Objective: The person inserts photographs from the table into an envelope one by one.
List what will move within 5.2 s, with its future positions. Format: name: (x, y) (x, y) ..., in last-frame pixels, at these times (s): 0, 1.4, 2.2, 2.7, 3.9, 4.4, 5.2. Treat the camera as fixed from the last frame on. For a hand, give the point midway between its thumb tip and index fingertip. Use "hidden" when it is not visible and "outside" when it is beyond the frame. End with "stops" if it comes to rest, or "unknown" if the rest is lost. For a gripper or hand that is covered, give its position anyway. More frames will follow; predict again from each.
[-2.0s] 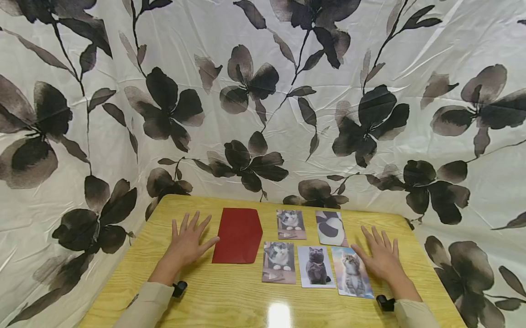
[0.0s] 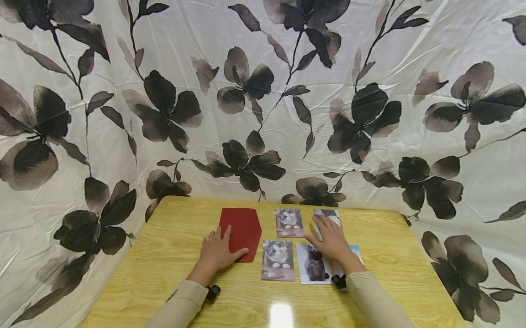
red envelope: (238, 234) (237, 231) (236, 231) (237, 230) (235, 228) (240, 226) (244, 223)
gray and white kitten photo: (289, 223) (289, 223) (289, 223) (285, 222) (287, 221) (285, 213) (269, 217)
left hand: (231, 236) (221, 241) (221, 241) (220, 238) (219, 229) (225, 228) (228, 225)
right hand: (302, 225) (291, 230) (291, 231) (291, 227) (292, 225) (288, 223) (273, 225)

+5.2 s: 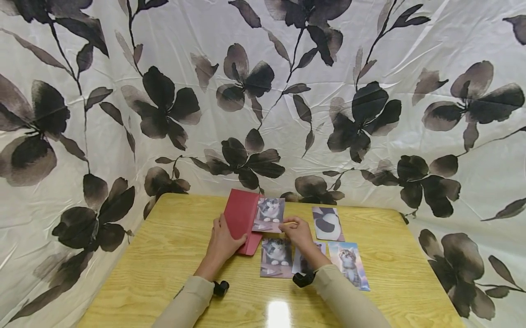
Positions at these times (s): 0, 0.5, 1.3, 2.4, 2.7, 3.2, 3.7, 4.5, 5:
gray and white kitten photo: (269, 215) (265, 216) (261, 215) (258, 216) stops
right hand: (273, 223) (268, 222) (264, 219) (252, 220) (250, 220) (249, 220) (260, 220) (311, 222) (327, 225)

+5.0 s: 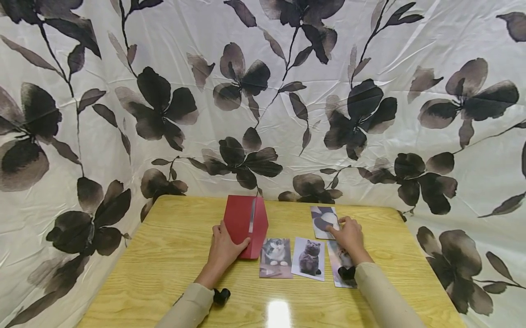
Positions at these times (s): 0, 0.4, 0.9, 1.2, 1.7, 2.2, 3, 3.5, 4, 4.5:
photo of black and white rounded shapes: (325, 222) (325, 222) (326, 222) (326, 222) (324, 222) (319, 222) (300, 213) (284, 215) (275, 217) (270, 219)
right hand: (325, 224) (326, 229) (324, 234) (324, 231) (328, 225) (322, 224) (306, 220) (289, 221) (280, 224) (276, 225)

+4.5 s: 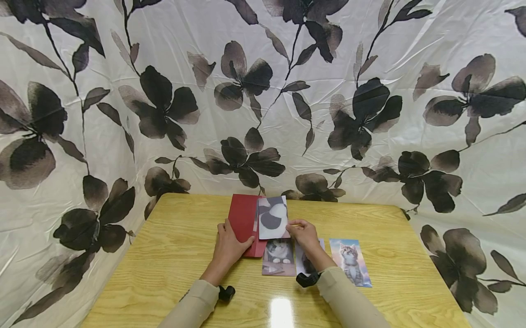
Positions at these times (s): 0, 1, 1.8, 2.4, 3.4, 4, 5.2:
photo of black and white rounded shapes: (273, 218) (267, 217) (262, 218) (260, 219) stops
right hand: (279, 224) (272, 224) (264, 225) (258, 225) (250, 224) (249, 223) (281, 219)

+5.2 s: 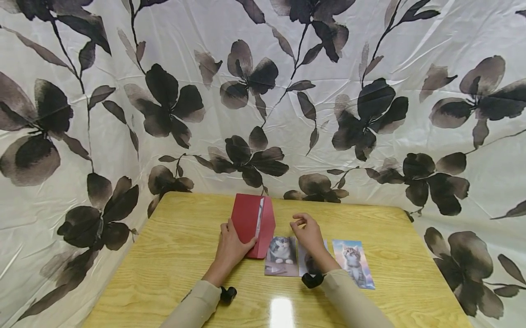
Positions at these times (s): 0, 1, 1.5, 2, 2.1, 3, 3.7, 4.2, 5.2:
pastel blue tabby kitten photo: (353, 264) (353, 264) (353, 264) (353, 264) (353, 264) (351, 267) (352, 263) (348, 241) (308, 220)
right hand: (284, 219) (318, 233) (337, 245) (350, 261) (351, 263) (354, 276) (357, 268) (353, 248) (312, 232)

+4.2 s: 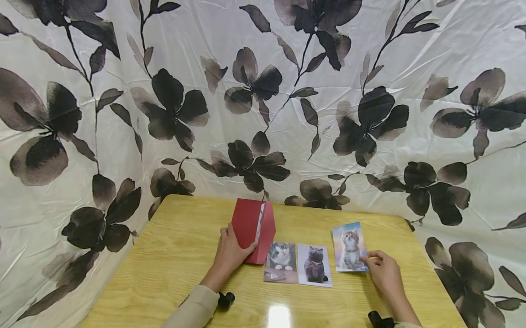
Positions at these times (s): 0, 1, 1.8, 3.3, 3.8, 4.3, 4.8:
pastel blue tabby kitten photo: (349, 247) (309, 225) (288, 222) (273, 222) (269, 224) (266, 222) (264, 221)
right hand: (354, 255) (312, 237) (291, 231) (276, 230) (272, 229) (267, 227) (262, 226)

